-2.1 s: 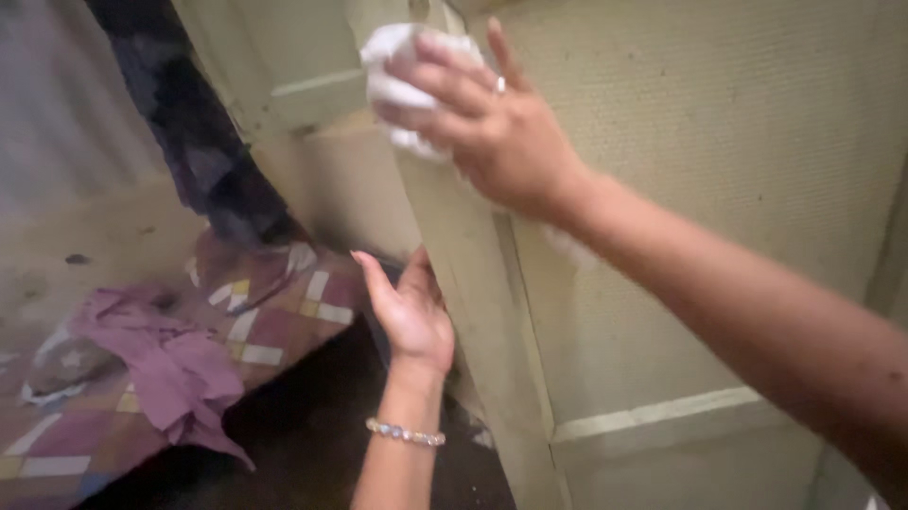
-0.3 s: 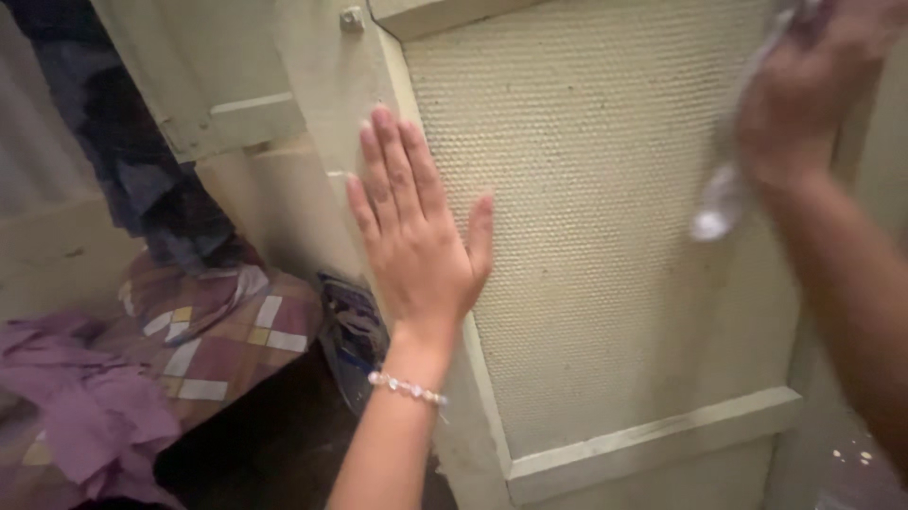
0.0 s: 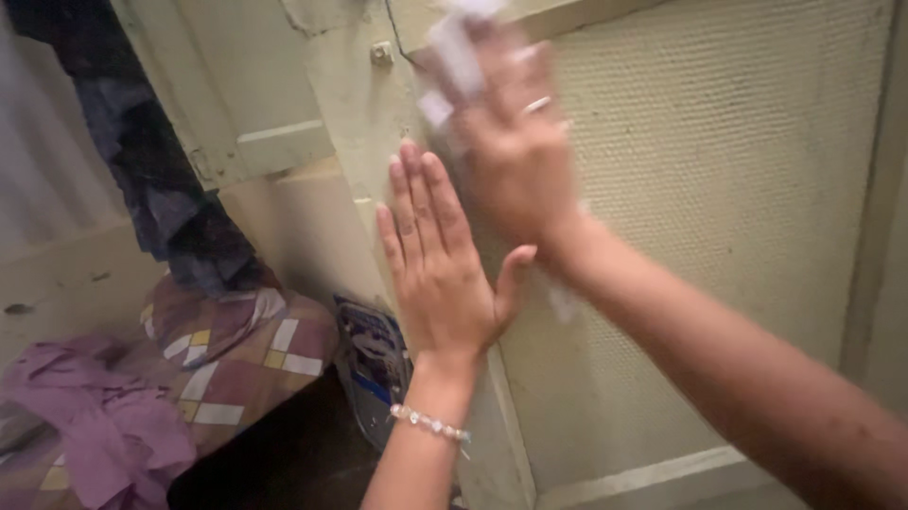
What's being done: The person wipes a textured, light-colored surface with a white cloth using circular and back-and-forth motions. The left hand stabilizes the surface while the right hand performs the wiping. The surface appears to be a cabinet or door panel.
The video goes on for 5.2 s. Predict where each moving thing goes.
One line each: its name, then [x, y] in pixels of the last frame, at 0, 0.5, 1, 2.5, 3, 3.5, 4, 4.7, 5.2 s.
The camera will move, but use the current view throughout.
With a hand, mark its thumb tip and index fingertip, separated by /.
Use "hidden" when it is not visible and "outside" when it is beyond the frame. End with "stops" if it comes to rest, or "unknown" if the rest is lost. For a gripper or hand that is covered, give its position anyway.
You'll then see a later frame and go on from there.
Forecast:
white cloth: [461, 78] [516, 217] [556, 348] hidden [502, 127] [811, 150] [833, 194] [841, 239] [550, 252]
left hand: [535, 240]/[422, 160] [532, 251]/[422, 157] [527, 255]/[424, 163] [518, 227]/[458, 157] [500, 225]/[441, 159] [506, 233]/[463, 162] [516, 224]/[475, 152] [520, 222]/[476, 150] [509, 231]/[473, 160]
right hand: [456, 134]/[432, 84] [498, 238]/[480, 213] [517, 351]/[502, 338] unknown

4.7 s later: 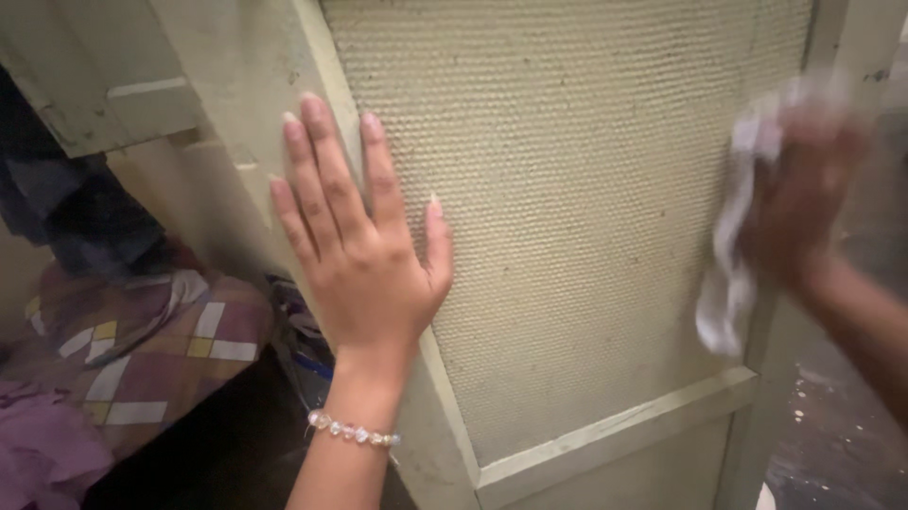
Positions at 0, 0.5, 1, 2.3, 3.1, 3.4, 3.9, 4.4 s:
white cloth: [746, 191] [466, 227] [656, 95] [477, 408] [718, 156] [644, 350] [642, 132] [419, 138]
left hand: [425, 199]/[362, 117] [411, 211]/[360, 129] [442, 216]/[358, 139] [459, 285]/[429, 221] [453, 285]/[424, 224] [446, 288]/[426, 225] [438, 292]/[427, 227] [449, 277]/[407, 227]
right hand: [762, 154]/[770, 133] [451, 226]/[442, 191] outside [476, 444]/[469, 439] [726, 138]/[728, 117] [619, 334]/[631, 305] [653, 75]/[689, 28] [406, 129]/[368, 76]

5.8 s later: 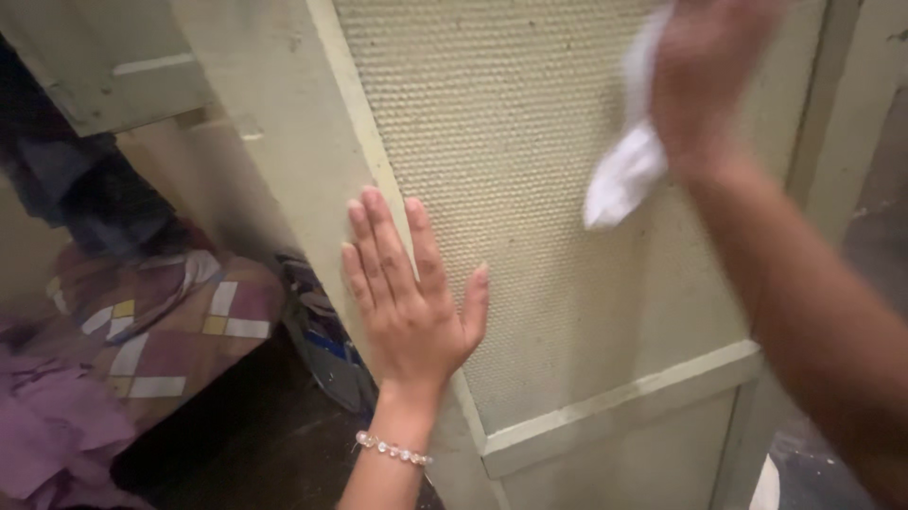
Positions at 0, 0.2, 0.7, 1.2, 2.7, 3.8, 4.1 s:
white cloth: hidden [438, 109] [579, 358] [486, 79] outside [772, 218] [528, 368]
left hand: [479, 263]/[409, 203] [481, 271]/[392, 208] [481, 275]/[405, 206] [491, 290]/[403, 225] [432, 184]/[349, 111] [445, 167]/[349, 89] [436, 170]/[349, 90]

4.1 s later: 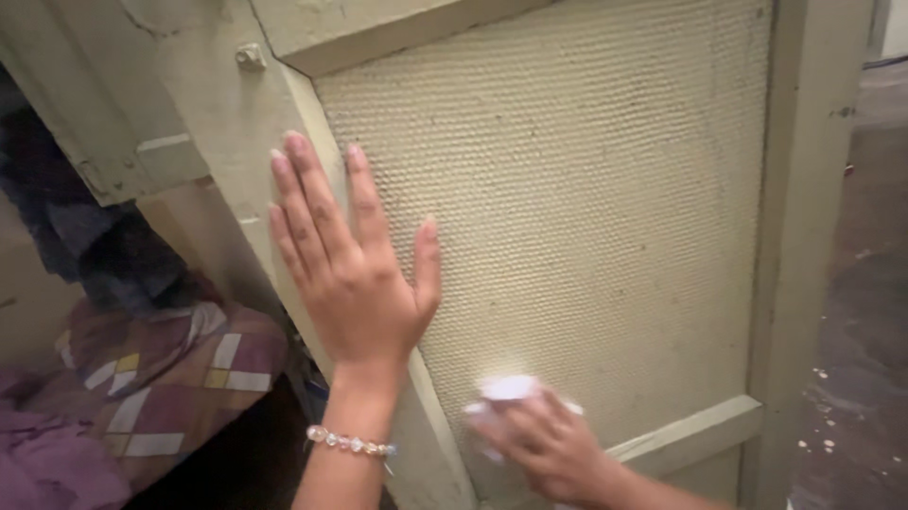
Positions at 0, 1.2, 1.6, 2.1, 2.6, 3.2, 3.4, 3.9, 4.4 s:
white cloth: [511, 407] [530, 426] [558, 489] [613, 304] [556, 208] [385, 301] [396, 290] [396, 310] [334, 134]
left hand: [423, 218]/[350, 149] [421, 228]/[358, 161] [490, 382]/[474, 328] [452, 325]/[448, 268] [463, 348]/[446, 270] [486, 355]/[429, 286] [370, 220]/[369, 160] [405, 284]/[331, 225] [357, 161]/[285, 145]
right hand: [516, 436]/[480, 420] [525, 461]/[482, 466] outside [630, 294]/[624, 276] [574, 213]/[562, 175] [405, 233]/[356, 196] [479, 199]/[448, 174] [524, 193]/[510, 122] [513, 206]/[500, 126]

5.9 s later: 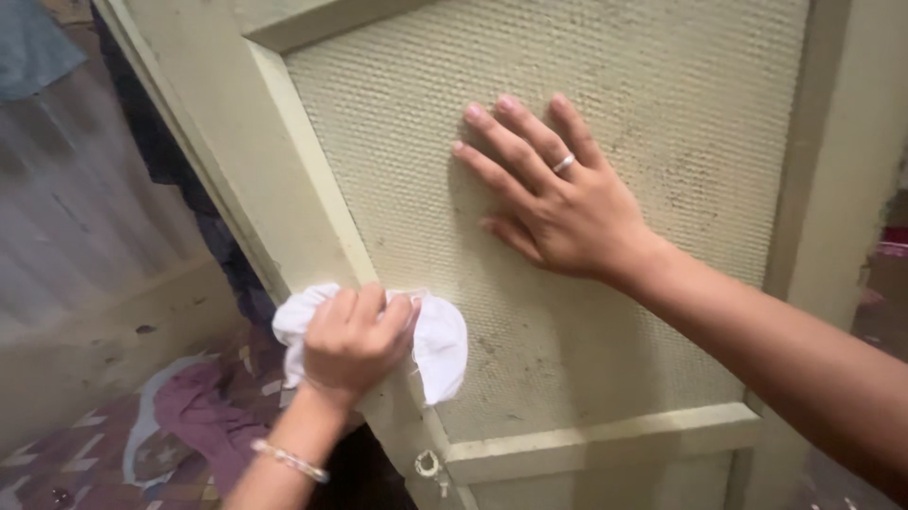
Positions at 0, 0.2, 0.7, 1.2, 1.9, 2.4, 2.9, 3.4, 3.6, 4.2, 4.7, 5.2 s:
white cloth: [376, 333] [292, 200] [398, 387] [274, 151] [305, 198] [218, 96] [383, 408] [324, 243] [407, 413] [354, 279] [313, 233] [415, 421]
left hand: [407, 284]/[385, 306] [327, 150]/[306, 179] [425, 326]/[407, 339] [306, 113]/[284, 122] [336, 164]/[315, 174] [234, 57]/[212, 82] [409, 357]/[386, 379] [356, 196]/[333, 223] [441, 369]/[417, 384] [374, 240]/[349, 257] [313, 203]/[303, 228] [443, 374]/[420, 394]

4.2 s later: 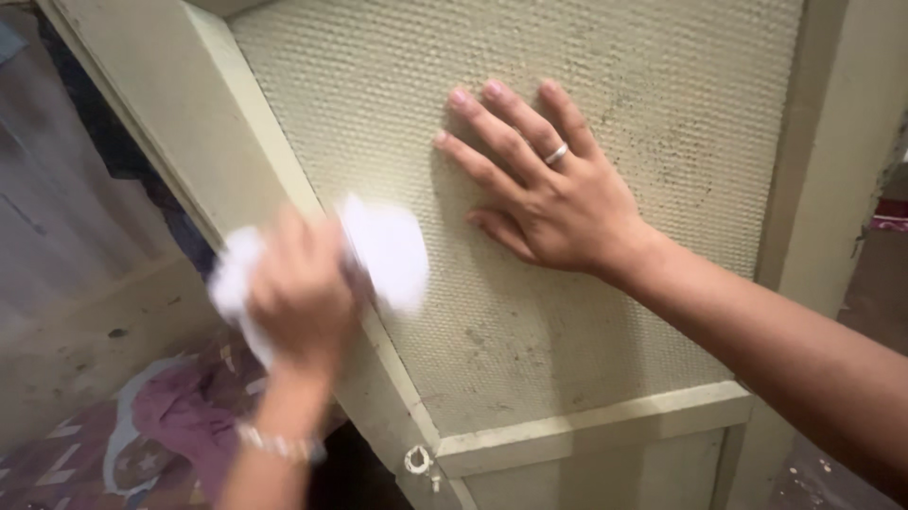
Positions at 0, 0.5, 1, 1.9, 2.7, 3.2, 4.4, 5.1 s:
white cloth: [324, 269] [277, 224] [392, 412] [386, 410] [395, 437] [296, 197] [349, 354] [406, 424]
left hand: [342, 228]/[319, 247] [274, 191]/[268, 219] [420, 363]/[398, 384] [413, 364]/[395, 378] [423, 396]/[404, 415] [301, 153]/[287, 168] [378, 305]/[361, 327] [444, 385]/[421, 399]
right hand: [467, 212]/[442, 135] [467, 212]/[439, 134] [466, 212]/[438, 138] [468, 214]/[439, 139] [471, 215]/[443, 137] [482, 211]/[456, 129] [485, 209]/[458, 126] [491, 205]/[463, 128]

